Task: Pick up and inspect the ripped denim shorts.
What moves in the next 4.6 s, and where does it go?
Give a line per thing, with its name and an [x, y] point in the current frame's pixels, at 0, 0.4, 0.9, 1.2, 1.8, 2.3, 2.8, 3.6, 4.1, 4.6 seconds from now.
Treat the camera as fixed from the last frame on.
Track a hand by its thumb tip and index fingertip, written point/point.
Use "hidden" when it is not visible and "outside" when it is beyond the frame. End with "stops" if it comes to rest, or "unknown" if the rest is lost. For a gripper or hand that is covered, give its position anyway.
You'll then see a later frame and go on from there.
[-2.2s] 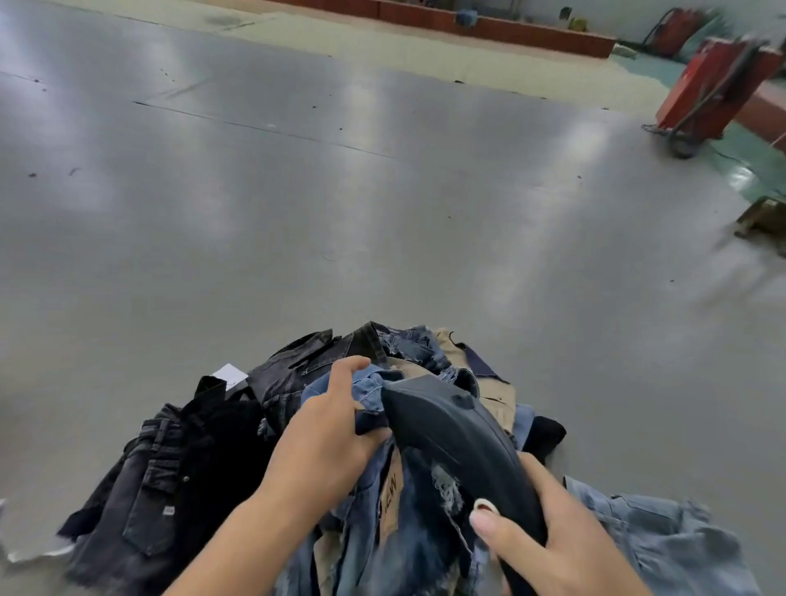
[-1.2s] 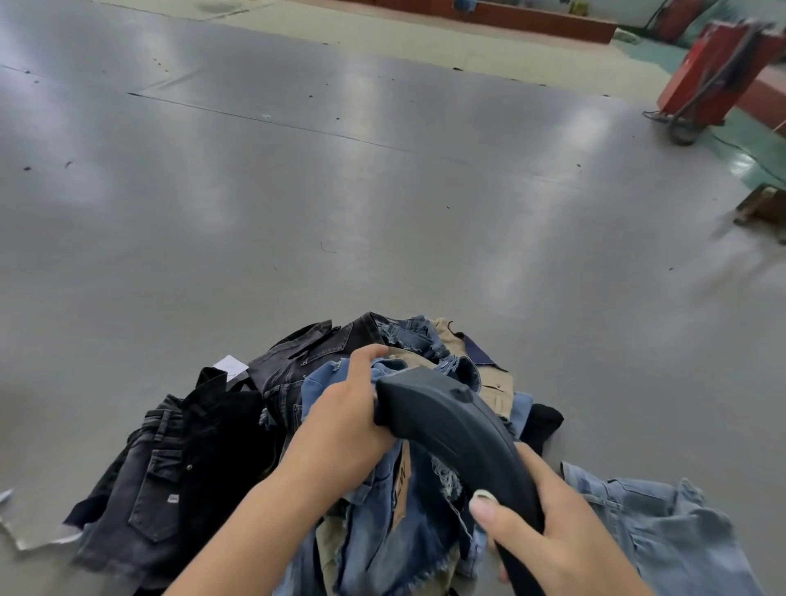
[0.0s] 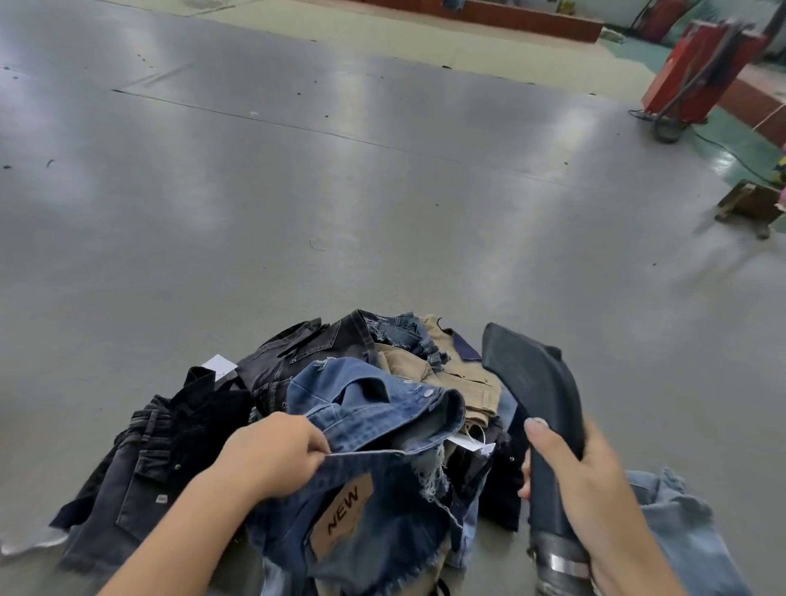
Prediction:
dark gray handheld thread trimmer with hose: [547, 393] [523, 405] [530, 396] [532, 394] [471, 406] [495, 401] [493, 395] [469, 434] [476, 428] [503, 412]
ripped blue denim shorts: [362, 467] [357, 464] [379, 460] [389, 425] [389, 439] [407, 453] [418, 456] [391, 457] [409, 451] [410, 440]
left hand: [331, 446]/[337, 448] [336, 518]/[325, 505] [380, 393]/[390, 392] [352, 336]/[381, 322] [370, 358]/[422, 366] [348, 334]/[427, 345] [366, 341]/[456, 358] [297, 315]/[410, 313] [327, 328]/[421, 332] [316, 329]/[418, 339]
right hand: [522, 422]/[527, 418] [502, 432]/[511, 422] [507, 429]/[516, 416] [510, 431]/[518, 418] [458, 470]/[473, 432] [486, 461]/[497, 421] [477, 452]/[486, 421] [460, 502]/[479, 440] [467, 479]/[476, 435] [485, 453]/[491, 431]

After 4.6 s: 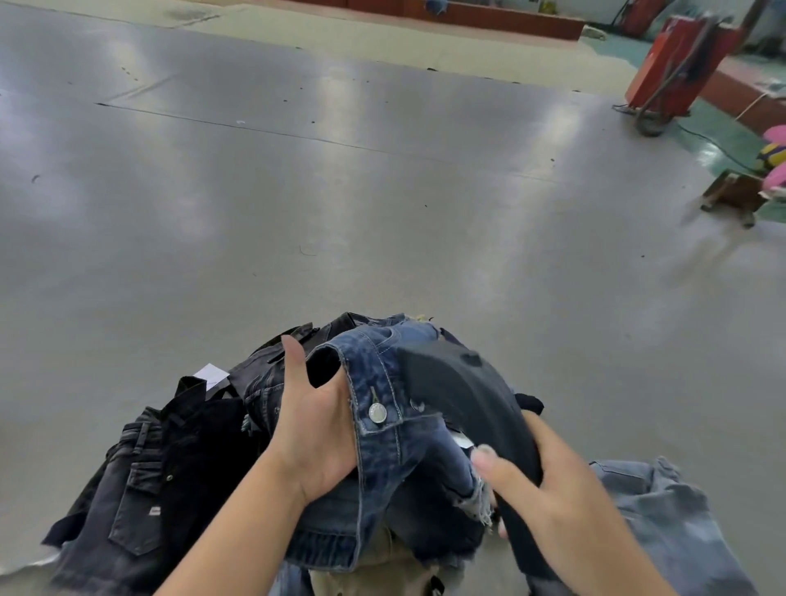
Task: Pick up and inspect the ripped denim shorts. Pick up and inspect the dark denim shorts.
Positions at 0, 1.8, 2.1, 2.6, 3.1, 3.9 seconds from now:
dark gray handheld thread trimmer with hose: [481, 406] [534, 371] [484, 386] [552, 364] [563, 384] [558, 387]
ripped blue denim shorts: [387, 436] [710, 512] stops
dark gray denim shorts with navy cuffs: [268, 383] [268, 383] [268, 383] [370, 319] [372, 420] [393, 383]
left hand: [296, 331]/[401, 338] [425, 412]/[426, 396] [363, 434]/[313, 397] [361, 302]/[386, 270] [284, 437]/[279, 422] [385, 382]/[388, 376]
right hand: [465, 446]/[470, 424] [506, 413]/[514, 403] [465, 422]/[476, 403] [526, 413]/[532, 405] [533, 434]/[542, 420] [531, 426]/[544, 414]

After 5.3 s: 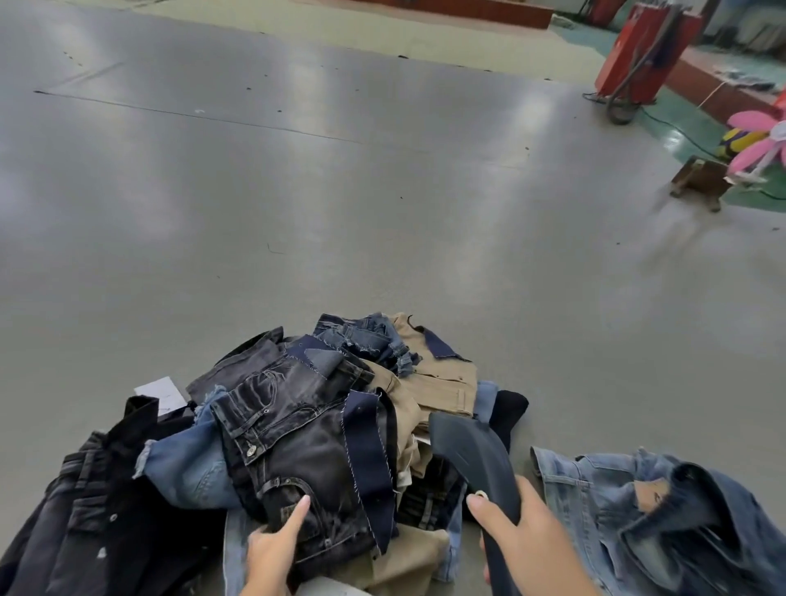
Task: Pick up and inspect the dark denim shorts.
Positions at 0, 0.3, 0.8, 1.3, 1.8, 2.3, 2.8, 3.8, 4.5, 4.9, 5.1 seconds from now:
dark gray handheld thread trimmer with hose: [485, 465] [497, 437] [551, 395] [548, 411] [509, 410] [519, 400] [492, 435] [411, 490] [432, 450] [419, 462] [399, 493]
dark gray denim shorts with navy cuffs: [307, 449] [302, 440] [288, 314] [305, 392] [306, 444] [308, 442] [281, 376] [271, 416] [268, 414] [247, 399] [245, 398]
left hand: [315, 504]/[290, 533] [283, 471]/[252, 475] [109, 348]/[238, 334] [266, 445]/[266, 442] [388, 485]/[383, 491] [358, 452]/[350, 444] [294, 384]/[309, 386] [310, 385]/[316, 403] [301, 381]/[305, 400] [285, 369]/[279, 387] [277, 368]/[272, 382]
right hand: [463, 495]/[477, 494] [476, 470]/[482, 467] [526, 435]/[527, 432] [521, 444]/[527, 438] [484, 448]/[494, 442] [496, 438]/[505, 429] [469, 496]/[481, 453] [419, 584]/[412, 500] [410, 511]/[416, 493] [406, 527]/[399, 521] [397, 580]/[374, 511]

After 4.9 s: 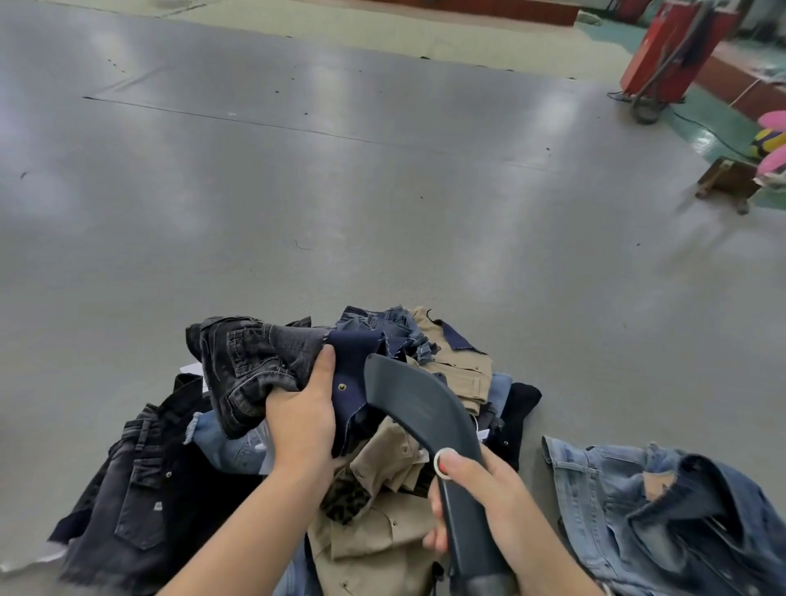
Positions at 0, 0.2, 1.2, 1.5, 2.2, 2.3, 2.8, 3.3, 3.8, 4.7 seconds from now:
dark gray handheld thread trimmer with hose: [438, 418] [422, 437] [424, 437] [483, 370] [488, 376] [460, 403] [485, 384] [504, 365] [455, 390] [475, 382]
dark gray denim shorts with navy cuffs: [295, 366] [294, 366] [298, 368] [326, 369] [324, 364] [324, 365] [332, 372] [335, 375] [335, 373] [339, 367]
left hand: [325, 343]/[319, 360] [320, 341]/[312, 355] [326, 348]/[325, 360] [350, 362]/[348, 373] [345, 358]/[345, 367] [350, 366]/[347, 367] [354, 404]/[360, 387] [356, 407]/[362, 391] [362, 404]/[363, 390] [366, 414]/[361, 396]
right hand: [428, 463]/[420, 467] [422, 494]/[401, 454] [417, 505]/[410, 452] [467, 399]/[467, 410] [466, 415]/[468, 428] [446, 454]/[443, 454] [466, 430]/[466, 438] [485, 389]/[482, 404] [443, 419]/[441, 425] [459, 405]/[459, 424]

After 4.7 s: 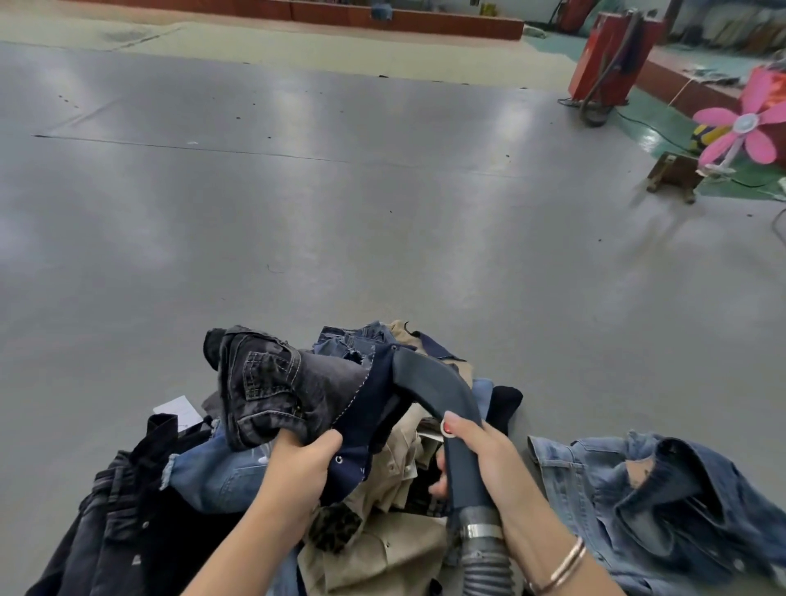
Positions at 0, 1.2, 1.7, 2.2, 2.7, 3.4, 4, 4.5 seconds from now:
dark gray handheld thread trimmer with hose: [447, 394] [463, 401] [414, 428] [403, 453] [440, 409] [408, 444] [425, 432] [477, 381]
dark gray denim shorts with navy cuffs: [313, 393] [286, 386] [264, 381] [245, 381] [265, 386] [273, 382] [294, 387] [305, 388]
left hand: [344, 438]/[338, 420] [314, 378]/[310, 375] [309, 374]/[302, 367] [291, 367]/[290, 369] [287, 369]/[287, 369] [315, 376]/[319, 375] [318, 392]/[319, 379] [321, 402]/[327, 385]
right hand: [434, 419]/[436, 438] [448, 445]/[451, 441] [399, 462]/[403, 456] [409, 516]/[393, 461] [420, 464]/[431, 442] [405, 509]/[395, 468] [416, 486]/[411, 465] [462, 411]/[463, 417]

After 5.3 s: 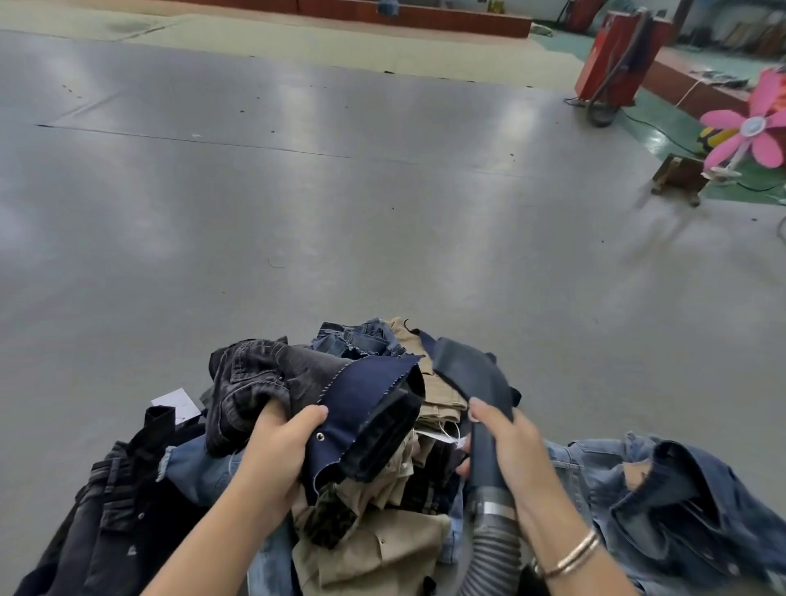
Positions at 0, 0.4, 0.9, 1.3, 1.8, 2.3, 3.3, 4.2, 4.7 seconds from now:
dark gray handheld thread trimmer with hose: [479, 380] [407, 446] [518, 382] [558, 371] [447, 415] [447, 379] [437, 403] [415, 432] [419, 422]
dark gray denim shorts with navy cuffs: [311, 391] [301, 386] [330, 370] [366, 364] [362, 366] [349, 368] [349, 438] [313, 424] [316, 423]
left hand: [323, 407]/[325, 390] [318, 402]/[324, 393] [342, 401]/[332, 373] [311, 383]/[295, 358] [339, 409]/[346, 430] [316, 353]/[321, 345] [287, 363]/[301, 351] [277, 361]/[290, 353] [287, 362]/[303, 360]
right hand: [463, 404]/[463, 414] [389, 480]/[394, 461] [498, 401]/[498, 416] [535, 397]/[533, 414] [435, 436]/[441, 435] [434, 417]/[435, 406] [430, 453]/[429, 448] [410, 488]/[405, 461] [414, 474]/[410, 462]

